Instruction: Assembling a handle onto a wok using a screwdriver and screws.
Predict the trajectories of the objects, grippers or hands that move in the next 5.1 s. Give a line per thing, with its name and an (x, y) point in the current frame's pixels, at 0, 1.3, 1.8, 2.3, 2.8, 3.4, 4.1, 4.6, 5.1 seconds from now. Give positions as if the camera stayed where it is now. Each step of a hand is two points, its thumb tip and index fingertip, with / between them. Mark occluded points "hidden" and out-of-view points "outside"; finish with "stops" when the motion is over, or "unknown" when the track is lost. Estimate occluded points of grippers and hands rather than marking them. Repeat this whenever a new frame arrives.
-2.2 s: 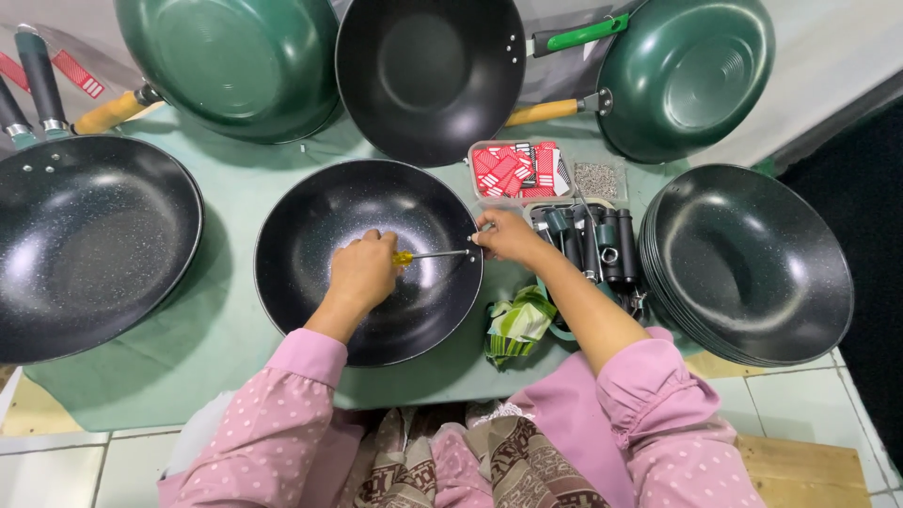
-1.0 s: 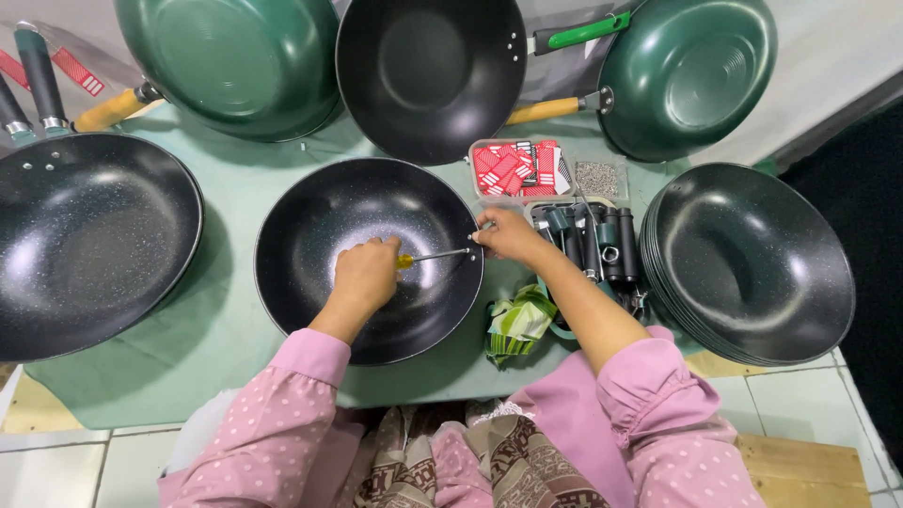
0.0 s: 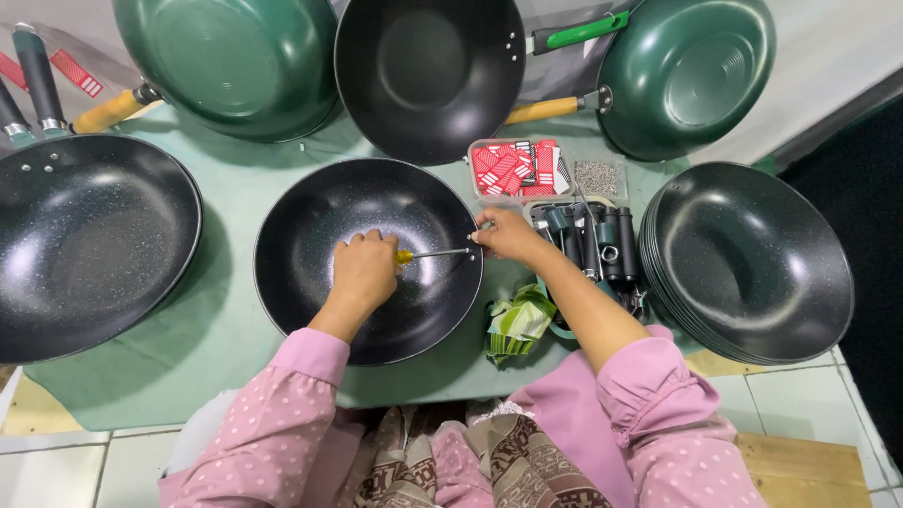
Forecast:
right hand: (476, 237)/(476, 228) (490, 224)/(490, 216) (497, 247)/(500, 230) (485, 247)/(501, 219) (483, 247)/(488, 226) stops

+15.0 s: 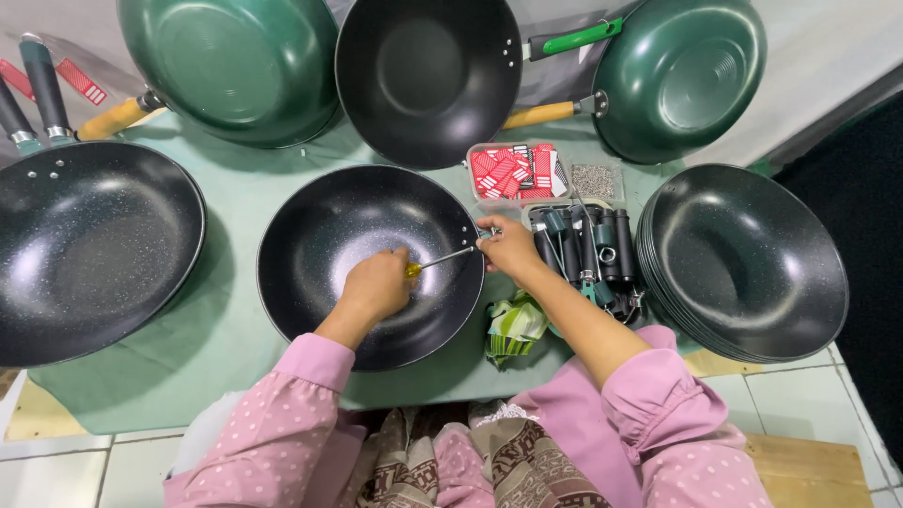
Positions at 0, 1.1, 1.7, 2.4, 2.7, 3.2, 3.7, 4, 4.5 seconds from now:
right hand: (480, 241)/(479, 224) (481, 246)/(480, 232) (490, 241)/(486, 241) (474, 254)/(486, 255) (473, 254)/(481, 251) stops

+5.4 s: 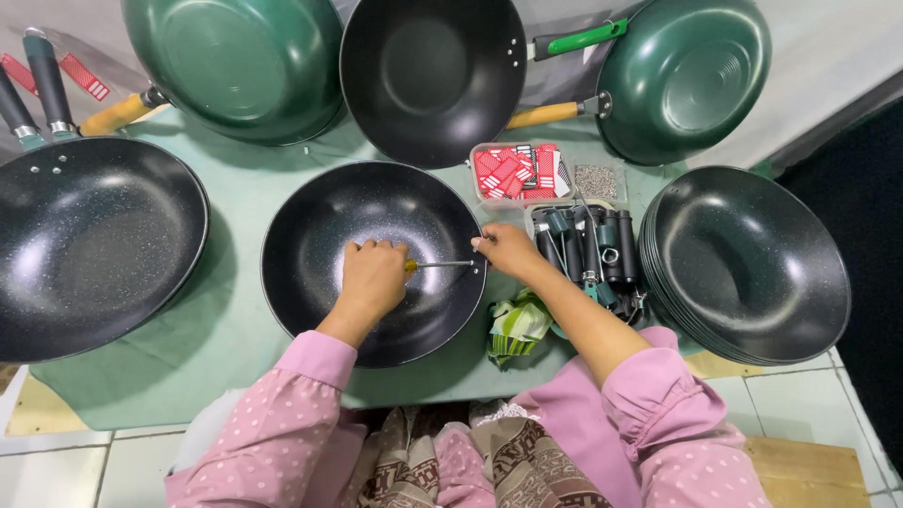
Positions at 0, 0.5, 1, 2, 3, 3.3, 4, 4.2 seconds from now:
yellow-handled screwdriver: (413, 264) (411, 256) (415, 256) (416, 254) (511, 328) (502, 306) (516, 276) (519, 275)
black speckled wok without handle: (374, 264) (373, 264) (372, 264) (375, 263) (385, 249) stops
metal handle bracket: (491, 240) (491, 238) (491, 238) (495, 233) (511, 238) stops
left hand: (403, 276)/(398, 255) (402, 272)/(395, 246) (403, 270)/(399, 247) (400, 266)/(399, 249) (518, 338)/(500, 334) (519, 320)/(499, 323) (519, 288)/(512, 270) (519, 290)/(512, 272)
right hand: (477, 243)/(478, 245) (475, 242)/(479, 239) (475, 241)/(478, 239) (481, 234)/(482, 230) (547, 299)/(544, 293) (534, 305)/(530, 289) (531, 305)/(526, 289) (534, 298)/(530, 291)

